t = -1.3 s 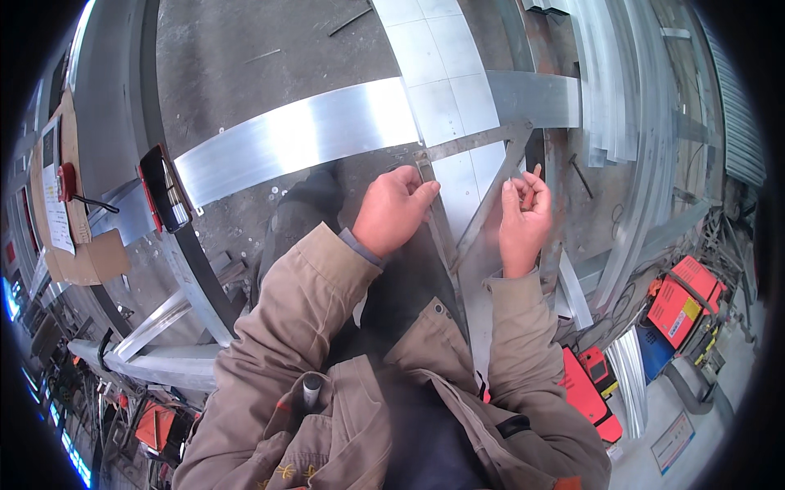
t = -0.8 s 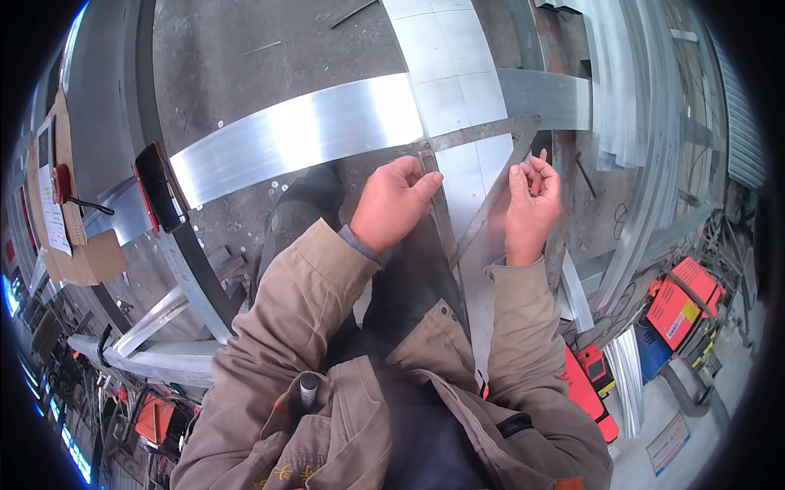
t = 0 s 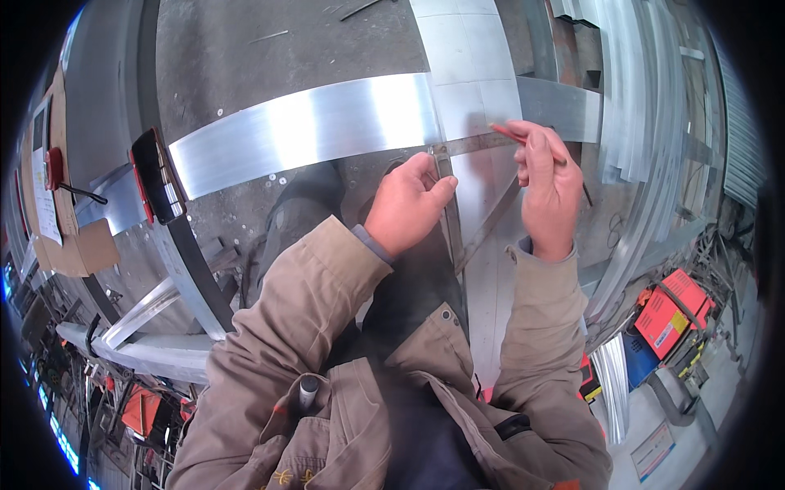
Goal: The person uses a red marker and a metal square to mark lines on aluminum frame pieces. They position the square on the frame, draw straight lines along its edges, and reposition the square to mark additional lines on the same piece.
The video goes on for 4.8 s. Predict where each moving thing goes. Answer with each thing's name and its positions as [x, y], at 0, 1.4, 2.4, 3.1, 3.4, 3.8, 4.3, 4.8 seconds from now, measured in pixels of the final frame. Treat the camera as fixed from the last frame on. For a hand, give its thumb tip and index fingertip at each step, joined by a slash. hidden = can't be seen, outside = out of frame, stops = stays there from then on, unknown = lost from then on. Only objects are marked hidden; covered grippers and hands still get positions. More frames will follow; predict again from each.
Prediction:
metal triangle square: [476, 143] [488, 142] [488, 128] [489, 128] [490, 128] [489, 127] [489, 129] [478, 131]
red marker pencil: [520, 138] [585, 125] [558, 149] [559, 146] [559, 145] [566, 157] [530, 100] [514, 111]
left hand: [450, 181]/[432, 188] [452, 182]/[433, 191] [447, 168]/[431, 177] [452, 169]/[437, 177] [452, 168]/[435, 175] [451, 167]/[442, 169] stops
right hand: [529, 132]/[511, 127] [600, 129]/[591, 125] [534, 145]/[542, 144] [536, 146]/[544, 145] [537, 145]/[544, 145] [552, 147]/[562, 144] [534, 105]/[520, 94] [504, 98]/[499, 107]

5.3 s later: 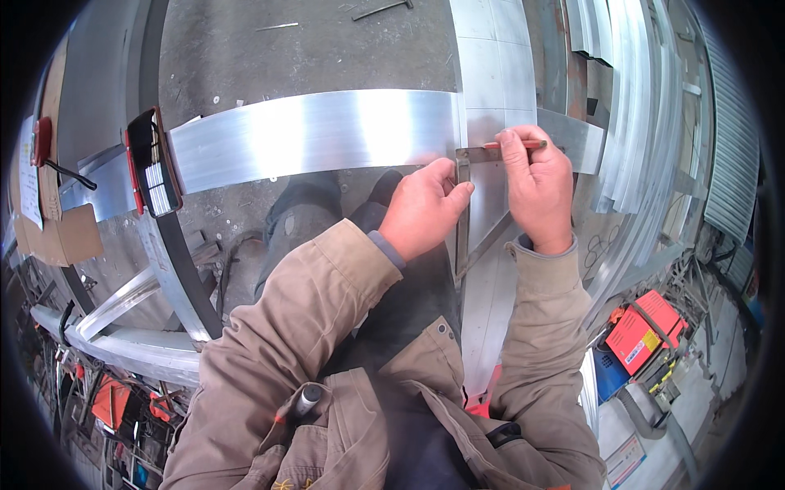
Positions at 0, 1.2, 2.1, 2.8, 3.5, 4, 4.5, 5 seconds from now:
metal triangle square: [482, 156] [501, 151] [492, 205] [493, 187] [498, 188] [499, 191] [494, 181] [496, 179]
red marker pencil: [515, 145] [593, 157] [532, 224] [536, 221] [572, 225] [556, 231] [517, 289] [513, 285]
left hand: [470, 188]/[452, 187] [461, 186]/[444, 193] [457, 242]/[442, 250] [460, 222]/[443, 233] [460, 219]/[442, 230] [461, 220]/[443, 231] [458, 211]/[443, 222] [451, 208]/[436, 220]
right hand: [504, 131]/[499, 141] [596, 156]/[585, 152] [524, 225]/[520, 223] [529, 211]/[523, 208] [554, 222]/[559, 216] [533, 231]/[544, 220] [454, 306]/[525, 275] [454, 299]/[522, 273]

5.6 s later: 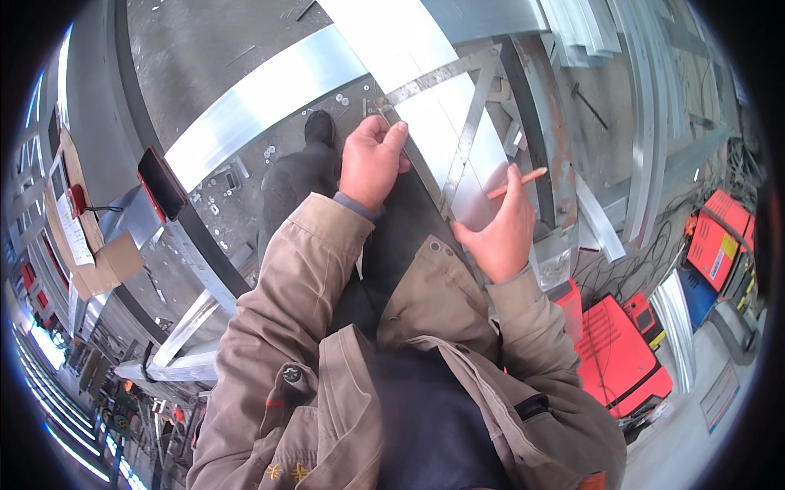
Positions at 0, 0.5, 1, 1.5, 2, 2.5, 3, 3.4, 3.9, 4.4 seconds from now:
metal triangle square: [433, 77] [437, 83] [433, 88] [422, 96] [416, 110] [417, 112] [450, 83] [442, 84] [234, 29] [404, 58]
red marker pencil: [516, 183] [520, 185] [464, 80] [427, 81] [402, 88] [406, 91] [508, 46] [513, 86] [536, 159] [492, 202]
left hand: [402, 122]/[395, 142] [412, 127]/[401, 146] [417, 128]/[410, 148] [422, 129]/[414, 145] [421, 130]/[412, 147] [423, 131]/[415, 147] [421, 131]/[412, 149] [416, 128]/[407, 147] [237, 118]/[234, 137] [371, 126]/[379, 101]
right hand: [459, 222]/[512, 165] [462, 227]/[516, 168] [472, 98]/[460, 80] [416, 72]/[419, 84] [401, 77]/[407, 89] [404, 77]/[411, 88] [510, 35]/[511, 44] [522, 77]/[513, 84] [526, 166]/[517, 159] [478, 207]/[475, 200]

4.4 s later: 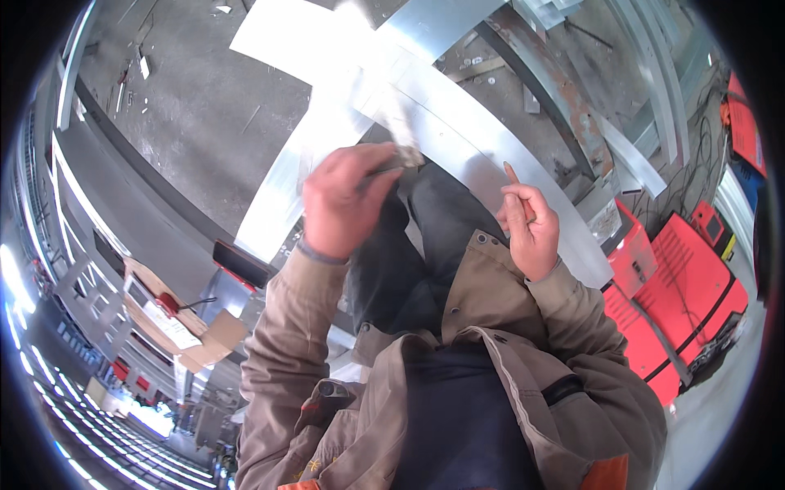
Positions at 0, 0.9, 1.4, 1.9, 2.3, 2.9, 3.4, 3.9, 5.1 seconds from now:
metal triangle square: [390, 104] [464, 129] [458, 132] [458, 134] [460, 133] [462, 131] [463, 129] [469, 137] [479, 147]
red marker pencil: [519, 190] [485, 257] [484, 229] [497, 183] [494, 147] [492, 139] [434, 195] [421, 252] [430, 254]
left hand: [391, 174]/[387, 153] [407, 168]/[455, 96] stops
right hand: [508, 200]/[503, 193] [475, 258]/[470, 248] [481, 235]/[472, 222] [492, 190]/[495, 171] [492, 150]/[491, 141] [489, 139]/[488, 132] [430, 200]/[431, 196] [419, 255]/[420, 251] [427, 256]/[429, 251]

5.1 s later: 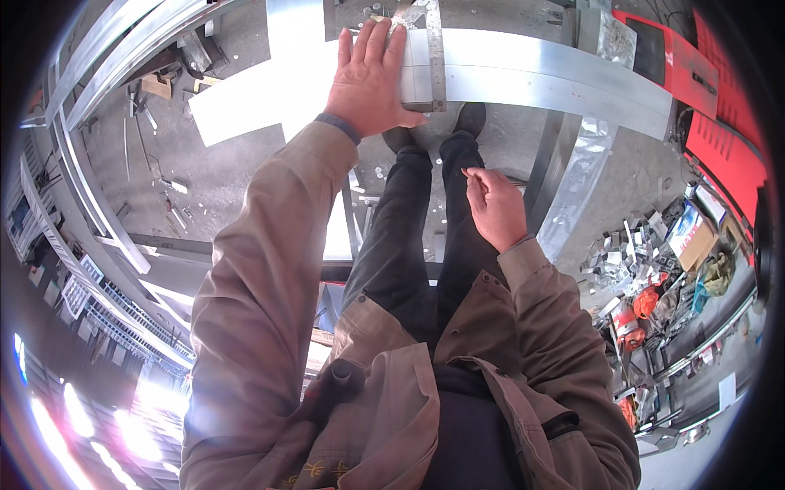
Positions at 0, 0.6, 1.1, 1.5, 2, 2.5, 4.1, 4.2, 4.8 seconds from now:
metal triangle square: [437, 56] [436, 57] [436, 56] [437, 56] [438, 57] [439, 55] [451, 56] [455, 57] [478, 59]
red marker pencil: [470, 175] [475, 162] [479, 123] [474, 68] [476, 60] [462, 44] [440, 137] [444, 136] [463, 134]
right hand: [469, 179]/[469, 173] [475, 162]/[474, 155] [482, 128]/[476, 121] [477, 76]/[474, 68] [478, 65]/[473, 58] [463, 48]/[459, 42] [455, 106]/[447, 115] [460, 106]/[451, 117] [478, 107]/[471, 113]

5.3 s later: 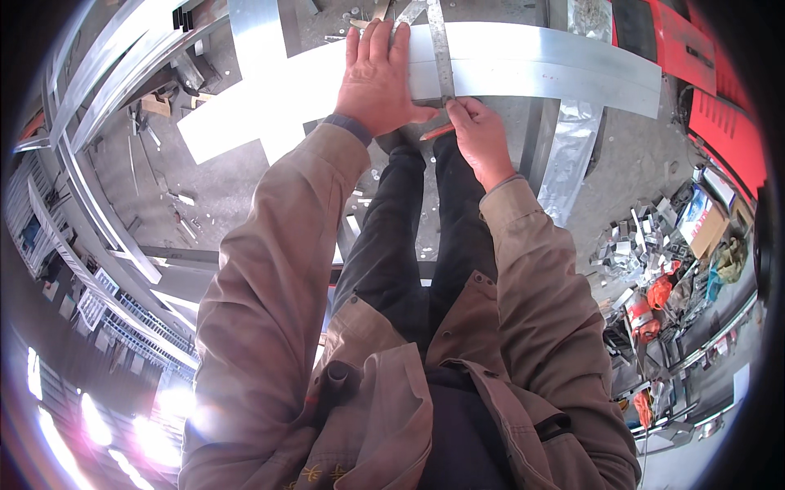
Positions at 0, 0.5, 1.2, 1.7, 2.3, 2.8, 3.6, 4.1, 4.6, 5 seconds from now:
metal triangle square: [442, 53] [442, 49] [442, 48] [442, 48] [475, 50] [500, 53] stops
red marker pencil: [438, 131] [474, 41] [462, 36] [465, 152] [496, 172] [500, 174] [523, 142] [539, 46] [527, 36] [524, 61]
right hand: [451, 101]/[444, 114] [478, 44]/[473, 40] [465, 37]/[461, 38] [468, 147]/[471, 147] [496, 172]/[500, 171] [502, 174]/[505, 172] [525, 144]/[525, 145] [542, 51]/[537, 48] [531, 38]/[524, 34] [532, 67]/[524, 63]

